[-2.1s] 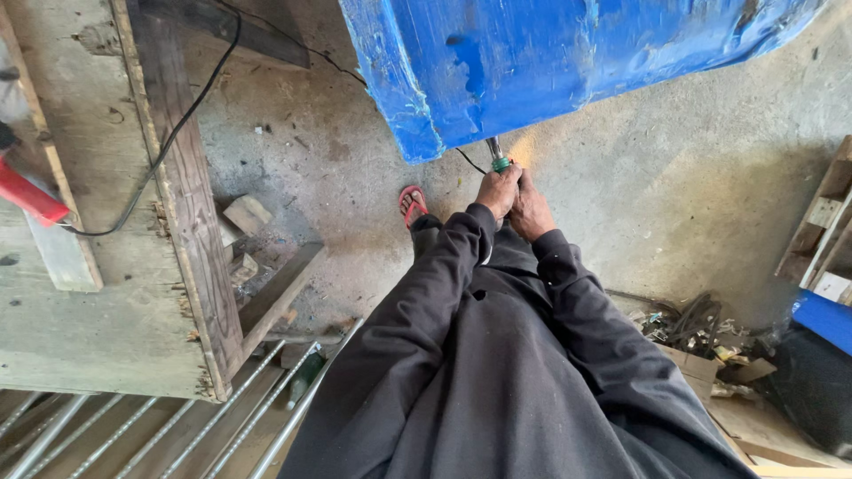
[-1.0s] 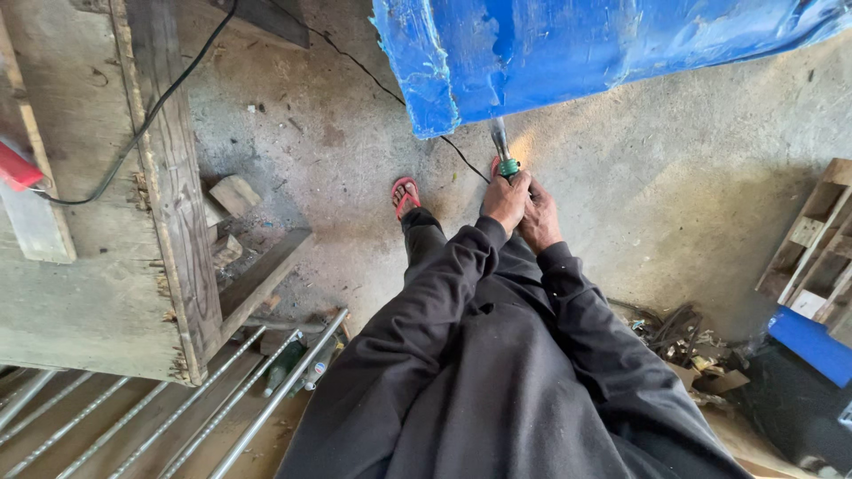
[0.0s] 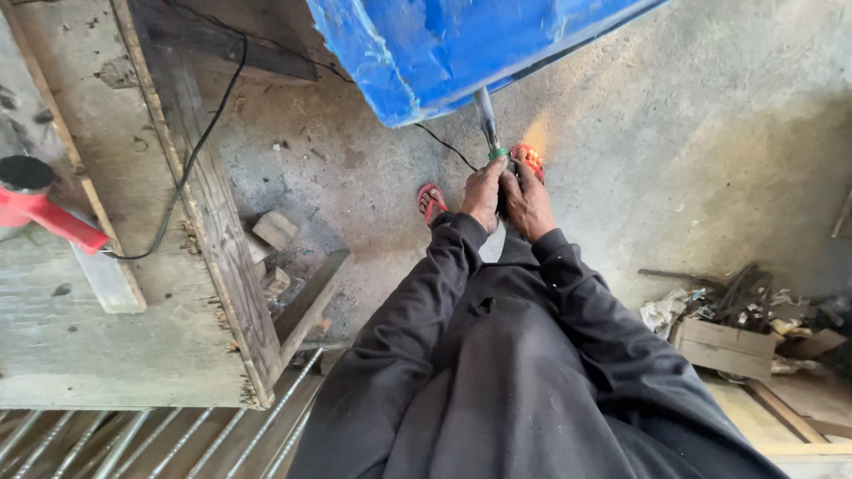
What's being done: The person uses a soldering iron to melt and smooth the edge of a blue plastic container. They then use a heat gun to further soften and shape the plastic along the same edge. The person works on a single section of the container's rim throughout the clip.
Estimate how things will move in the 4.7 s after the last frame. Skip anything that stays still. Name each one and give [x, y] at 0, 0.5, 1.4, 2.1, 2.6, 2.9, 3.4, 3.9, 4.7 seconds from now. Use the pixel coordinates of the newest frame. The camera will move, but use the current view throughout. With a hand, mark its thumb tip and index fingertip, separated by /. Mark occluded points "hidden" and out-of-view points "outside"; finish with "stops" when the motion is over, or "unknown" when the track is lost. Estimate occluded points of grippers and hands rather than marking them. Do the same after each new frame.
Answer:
soldering iron with green collar: [495, 148] [491, 149] [486, 150] [486, 173] [493, 158] [494, 157] [492, 156] [493, 156] [509, 172]
left hand: [501, 155]/[509, 164] [461, 119]/[427, 110] [479, 162]/[493, 168] [478, 184]/[493, 190] [483, 169]/[497, 181] [481, 166]/[500, 179] [539, 258]/[549, 258] unknown
right hand: [507, 173]/[508, 160] [496, 170]/[500, 162] [494, 170]/[498, 161] [492, 194]/[501, 179] [498, 179]/[509, 166] [500, 178]/[509, 165] [497, 176]/[508, 167] [495, 176]/[508, 165] [503, 182]/[513, 159]

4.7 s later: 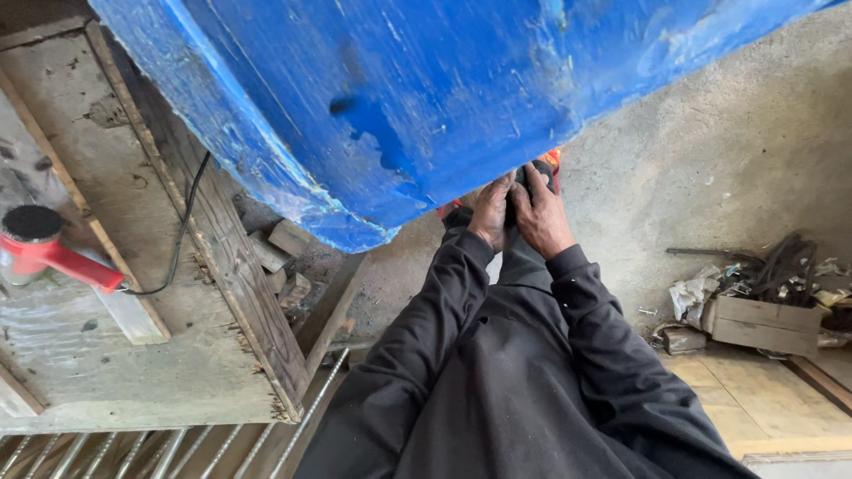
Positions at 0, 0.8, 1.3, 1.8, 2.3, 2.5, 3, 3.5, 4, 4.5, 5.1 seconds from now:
soldering iron with green collar: [520, 173] [507, 172] [526, 180] [528, 183] [545, 186] [552, 185] [550, 181] [549, 184] [545, 181] [546, 172] [532, 166]
left hand: [506, 171]/[526, 168] [508, 182]/[531, 186] [515, 173]/[536, 173] [518, 169]/[529, 166] [527, 161]/[542, 161] [531, 159]/[544, 155] [534, 168]/[542, 160] [535, 167]/[546, 163] [531, 162]/[544, 161] [533, 157]/[547, 157] [540, 169]/[555, 177]
right hand: [516, 187]/[524, 160] [516, 199]/[525, 172] [521, 191]/[529, 165] [522, 193]/[526, 170] [535, 185]/[538, 173] [539, 185]/[541, 174] [540, 189]/[546, 162] [541, 186]/[545, 168] [536, 188]/[543, 161] [541, 184]/[545, 158] [546, 192]/[551, 164]

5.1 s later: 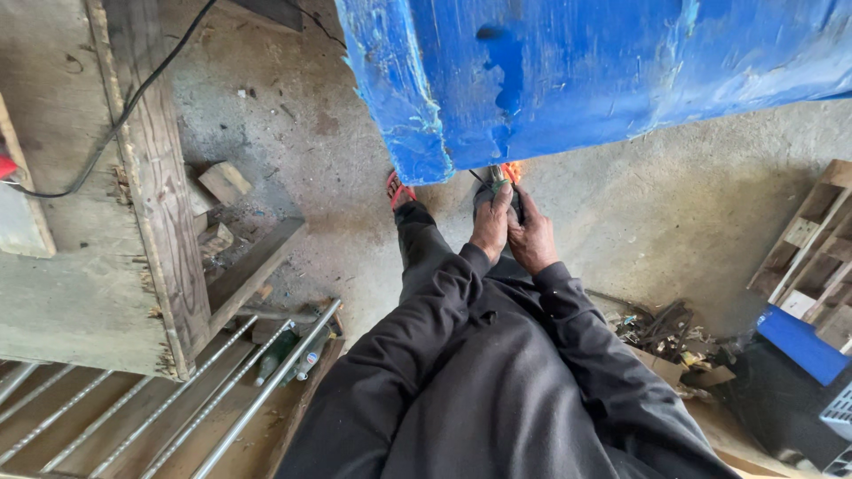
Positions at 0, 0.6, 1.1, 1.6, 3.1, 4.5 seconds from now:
soldering iron with green collar: [499, 180] [507, 190] [490, 181] [481, 177] [484, 177] [503, 166]
left hand: [506, 185]/[516, 196] [504, 178]/[516, 188] [496, 175]/[506, 195] [490, 175]/[498, 196] [486, 188]/[493, 206] [511, 172]/[521, 197]
right hand: [506, 207]/[516, 183] [504, 202]/[514, 181] [492, 201]/[504, 178] [483, 212]/[480, 197] [485, 207]/[497, 189] [513, 213]/[510, 194]

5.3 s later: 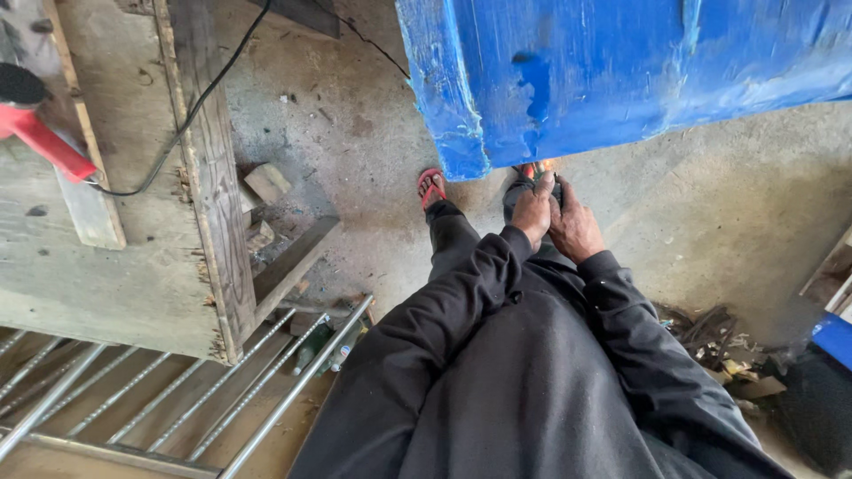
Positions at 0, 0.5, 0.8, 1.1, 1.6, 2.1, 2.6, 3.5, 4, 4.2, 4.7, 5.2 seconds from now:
soldering iron with green collar: [542, 173] [528, 173] [527, 174] [530, 184] [530, 179] [510, 181] [493, 174] [486, 170] [500, 174] [506, 175] [502, 193] [510, 184]
left hand: [548, 170]/[555, 192] [534, 176]/[539, 193] [535, 183]/[540, 193] [541, 192]/[542, 212] [539, 185]/[542, 212] [521, 182]/[520, 207] [507, 178]/[497, 211] [501, 176]/[483, 212] [516, 178]/[504, 212] [527, 177]/[516, 208] [517, 201]/[509, 211] [523, 193]/[512, 207]
right hand: [546, 211]/[546, 188] [533, 203]/[544, 180] [534, 207]/[543, 186] [537, 215]/[546, 195] [537, 210]/[546, 188] [507, 220]/[526, 199] [481, 217]/[505, 201] [478, 202]/[493, 199] [494, 210]/[507, 200] [506, 205]/[519, 200] [505, 222]/[517, 215] [512, 214]/[521, 208]

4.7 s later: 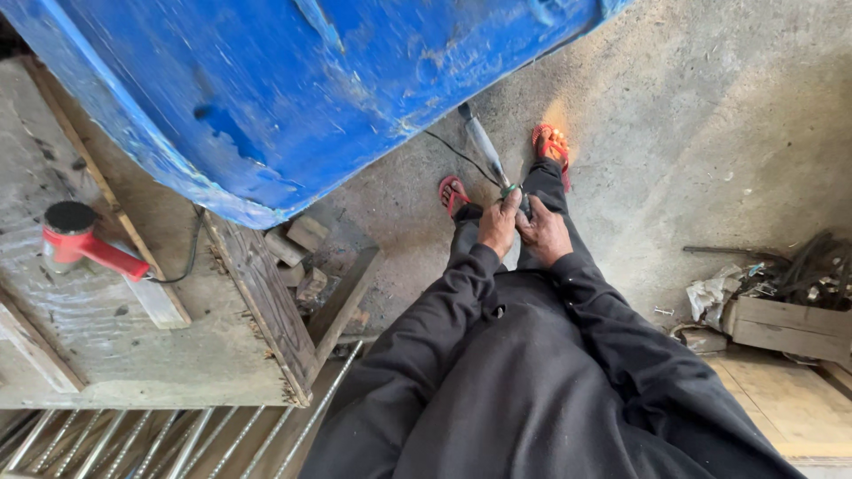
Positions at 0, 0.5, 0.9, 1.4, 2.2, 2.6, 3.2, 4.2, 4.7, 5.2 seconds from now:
soldering iron with green collar: [505, 184] [510, 172] [508, 171] [515, 167] [536, 157] [566, 161] [733, 177] [452, 254] [370, 192] [319, 176]
red heat gun: [73, 239] [73, 239] [73, 239] [73, 239] [73, 239] [73, 239] [73, 239] [73, 239] outside outside
left hand: [519, 188]/[518, 199] [522, 178]/[520, 194] [524, 172]/[518, 195] [527, 166]/[529, 198] [551, 153]/[561, 189] [562, 173]/[567, 191] [443, 257]/[439, 247] [319, 237]/[302, 235] [147, 234]/[131, 262] [114, 227]/[127, 241]
right hand: [515, 211]/[527, 200] [519, 201]/[528, 193] [514, 198]/[526, 192] [518, 192]/[530, 181] [541, 177]/[558, 169] [572, 187]/[573, 197] [723, 212]/[672, 224] [470, 302]/[469, 284] [379, 238]/[398, 230] [323, 223]/[347, 213]

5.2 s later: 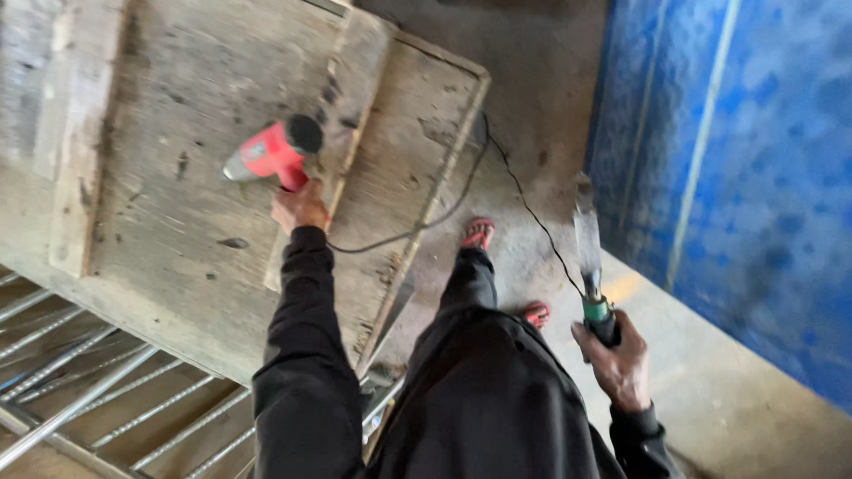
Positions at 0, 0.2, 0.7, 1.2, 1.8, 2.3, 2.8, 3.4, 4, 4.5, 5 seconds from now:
soldering iron with green collar: [592, 289] [618, 316] [669, 427] [679, 429] [708, 428] [681, 402] [709, 392] [734, 387] [720, 382] [728, 393] [737, 400]
red heat gun: [274, 153] [344, 179] [591, 371] [665, 437] [747, 418] [758, 385] [765, 377] [754, 362] [764, 374] stops
left hand: [319, 182]/[310, 197] [375, 219]/[346, 210] [561, 387]/[542, 353] [597, 442]/[598, 401] [676, 420]/[671, 378] [680, 394]/[677, 360] [697, 396]/[684, 353] [692, 387]/[677, 383] [690, 398]/[676, 366] [684, 393]/[677, 362] [690, 392]/[686, 361]
right hand: [577, 327]/[593, 328] [600, 355]/[614, 355] [661, 465]/[670, 465] [662, 454]/[661, 455] [688, 451]/[684, 451] [662, 423]/[657, 423] [699, 424]/[697, 419] [728, 421]/[723, 410] [720, 407]/[710, 400] [728, 415]/[715, 407] [738, 422]/[721, 418]

